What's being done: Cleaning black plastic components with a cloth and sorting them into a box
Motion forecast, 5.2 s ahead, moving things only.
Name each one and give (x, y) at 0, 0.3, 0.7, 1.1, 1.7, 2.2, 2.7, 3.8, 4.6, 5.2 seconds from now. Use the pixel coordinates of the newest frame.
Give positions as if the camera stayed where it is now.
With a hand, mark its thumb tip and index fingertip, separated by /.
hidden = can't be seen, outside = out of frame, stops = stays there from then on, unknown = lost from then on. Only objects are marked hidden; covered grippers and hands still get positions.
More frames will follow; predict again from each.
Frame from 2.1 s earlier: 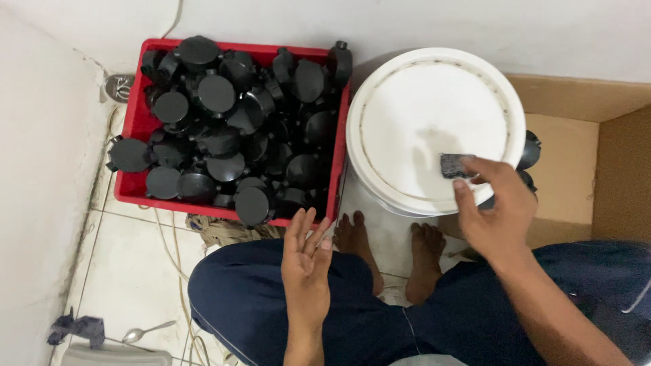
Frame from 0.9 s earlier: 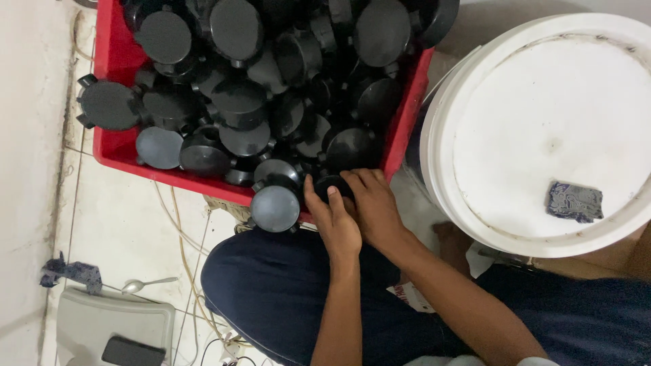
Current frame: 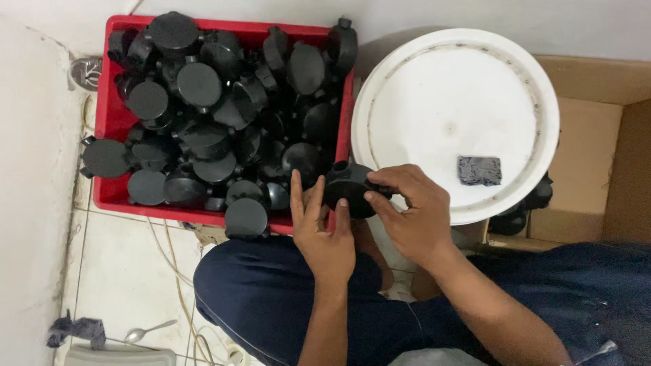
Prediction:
black round plastic component: (351, 188) (431, 165) (458, 144) (470, 140) (467, 140) (460, 133) (452, 125) (456, 161) (460, 153) (464, 158)
small patterned blue-grey cloth: (479, 171) (479, 171) (479, 171) (481, 166) (486, 139) (505, 138) (442, 153) (457, 134) (474, 150) (479, 159)
left hand: (341, 199)/(320, 175) (407, 179)/(394, 154) (434, 162)/(448, 143) (453, 160)/(456, 128) (458, 158)/(451, 123) (452, 155)/(434, 118) (436, 160)/(418, 121) (461, 188)/(433, 130) stops
right hand: (368, 188)/(371, 174) (457, 172)/(459, 161) (507, 190)/(503, 174) (494, 174)/(489, 166) (498, 142)/(486, 127) (504, 149)/(506, 128) (460, 160)/(448, 147) (480, 141)/(462, 129) (473, 174)/(454, 158) (491, 176)/(473, 162)

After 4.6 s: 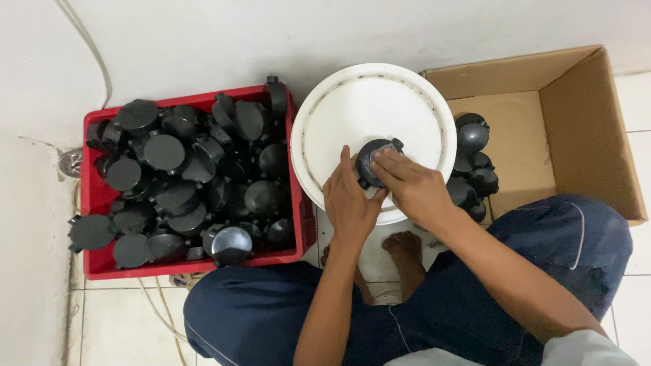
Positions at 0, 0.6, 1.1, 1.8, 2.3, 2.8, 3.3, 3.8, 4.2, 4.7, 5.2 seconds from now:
small patterned blue-grey cloth: (384, 156) (390, 162) (391, 161) (369, 153) (381, 146) (395, 166) (372, 165) (377, 146) (385, 175) (366, 158) (389, 149)
right hand: (389, 175)/(371, 165) (405, 174)/(386, 165) (405, 174)/(386, 166) (382, 166)/(366, 160) (395, 157)/(379, 150) (407, 179)/(393, 171) (382, 182)/(366, 174) (390, 159)/(375, 150) (396, 189)/(380, 181) (379, 172)/(364, 165) (405, 164)/(390, 151)

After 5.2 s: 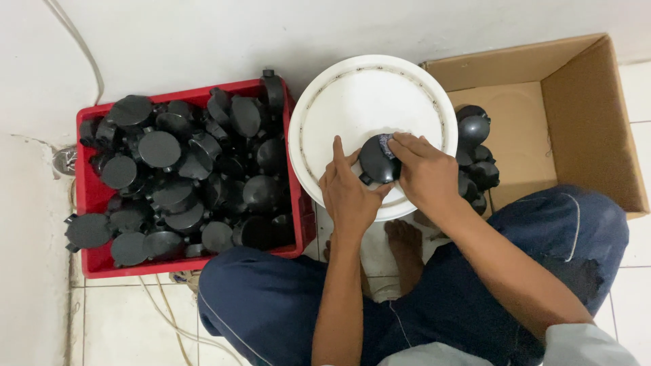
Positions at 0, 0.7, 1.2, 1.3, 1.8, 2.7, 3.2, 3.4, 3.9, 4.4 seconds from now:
small patterned blue-grey cloth: (388, 144) (397, 176) (420, 159) (418, 159) (409, 156) (398, 185) (399, 187) (397, 187) (394, 181) (400, 188)
left hand: (388, 189)/(335, 138) (383, 186)/(343, 137) (397, 191)/(358, 143) (401, 188)/(359, 143) (385, 175)/(364, 145) (383, 174)/(386, 174) (398, 185)/(379, 164) (388, 181)/(368, 162) (395, 185)/(382, 171) (396, 189)/(385, 168)
right hand: (404, 160)/(389, 147) (415, 191)/(396, 181) (417, 158)/(417, 146) (409, 158)/(413, 148) (406, 153)/(402, 149) (402, 175)/(401, 172) (402, 176)/(404, 186) (403, 170)/(407, 187) (402, 170)/(403, 185) (407, 184)/(400, 170)

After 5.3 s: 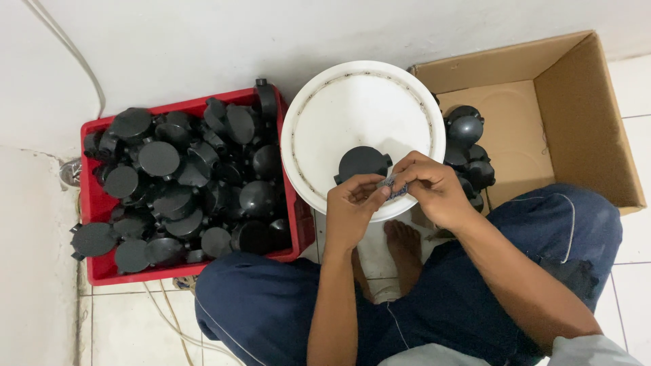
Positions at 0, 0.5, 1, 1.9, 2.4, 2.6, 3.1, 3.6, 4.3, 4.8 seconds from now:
small patterned blue-grey cloth: (393, 185) (399, 171) (401, 160) (395, 158) (396, 165) (395, 155) (396, 164) (386, 167) (384, 153) (378, 156)
left hand: (389, 189)/(382, 179) (398, 184)/(391, 179) (386, 186)/(355, 148) (385, 185)/(361, 150) (385, 187)/(362, 150) (385, 187)/(361, 150) (385, 187)/(361, 150) (382, 192)/(360, 144) (381, 191)/(348, 140) (381, 189)/(350, 139)
right hand: (404, 182)/(392, 187) (409, 159)/(398, 178) (404, 156)/(399, 145) (394, 159)/(402, 156) (396, 163)/(403, 160) (394, 156)/(401, 153) (394, 169)/(403, 168) (385, 166)/(390, 163) (385, 152)/(389, 148) (380, 153)/(382, 150)

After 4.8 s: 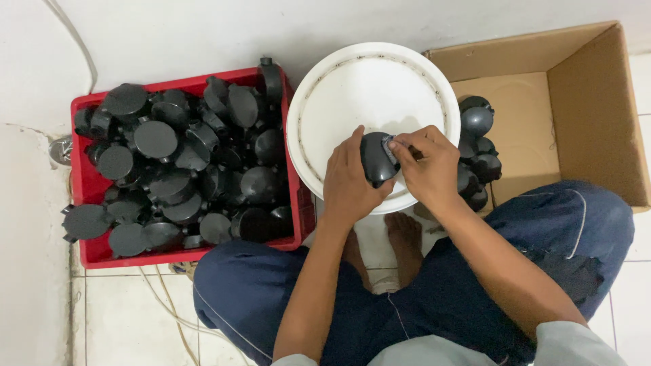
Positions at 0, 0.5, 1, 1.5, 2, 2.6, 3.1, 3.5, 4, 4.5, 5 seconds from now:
small patterned blue-grey cloth: (390, 147) (386, 149) (383, 150) (386, 142) (385, 143) (381, 143) (377, 143) (374, 143) (407, 136) (397, 130) (413, 137)
left hand: (391, 182)/(360, 128) (390, 184)/(349, 131) (390, 187)/(350, 129) (388, 185)/(348, 128) (387, 185)/(348, 128) (379, 187)/(346, 127) (378, 185)/(342, 126) (389, 193)/(343, 127) (392, 188)/(360, 134) (351, 150)/(368, 134) (378, 154)/(366, 145)
right hand: (392, 144)/(394, 140) (391, 144)/(390, 141) (384, 143)/(385, 140) (391, 136)/(392, 132) (388, 135)/(389, 132) (366, 166)/(365, 165) (364, 157)/(365, 156) (379, 135)/(381, 136) (413, 129)/(415, 127) (399, 141)/(410, 122) (420, 137)/(419, 134)

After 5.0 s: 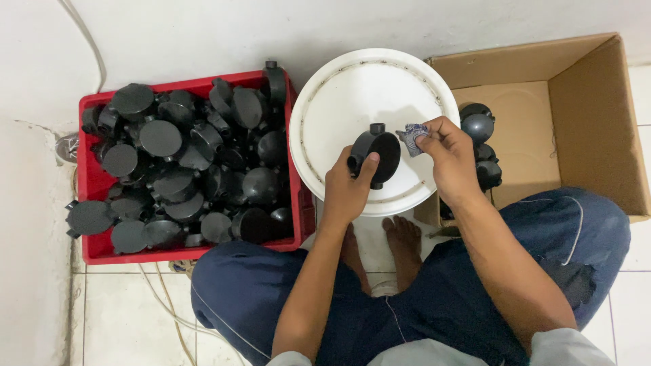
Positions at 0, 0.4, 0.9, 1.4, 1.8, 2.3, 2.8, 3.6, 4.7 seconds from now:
black round plastic component: (374, 156) (376, 148) (380, 147) (383, 145) (383, 145) (383, 145) (380, 143) (363, 144) (361, 135)
small patterned blue-grey cloth: (413, 138) (414, 137) (398, 142) (384, 151) (388, 151) (388, 153) (388, 152) (401, 146) (404, 174)
left hand: (379, 154)/(367, 146) (381, 161)/(363, 130) (380, 166)/(365, 133) (379, 167)/(368, 136) (378, 167)/(367, 137) (378, 165)/(368, 137) (378, 164)/(362, 135) (362, 151)/(331, 124) (387, 161)/(388, 145)
right hand: (420, 139)/(419, 136) (423, 135)/(418, 133) (399, 148)/(402, 138) (391, 150)/(395, 147) (389, 151)/(398, 151) (392, 153)/(400, 157) (391, 156)/(400, 154) (406, 158)/(411, 128) (410, 172)/(420, 175)

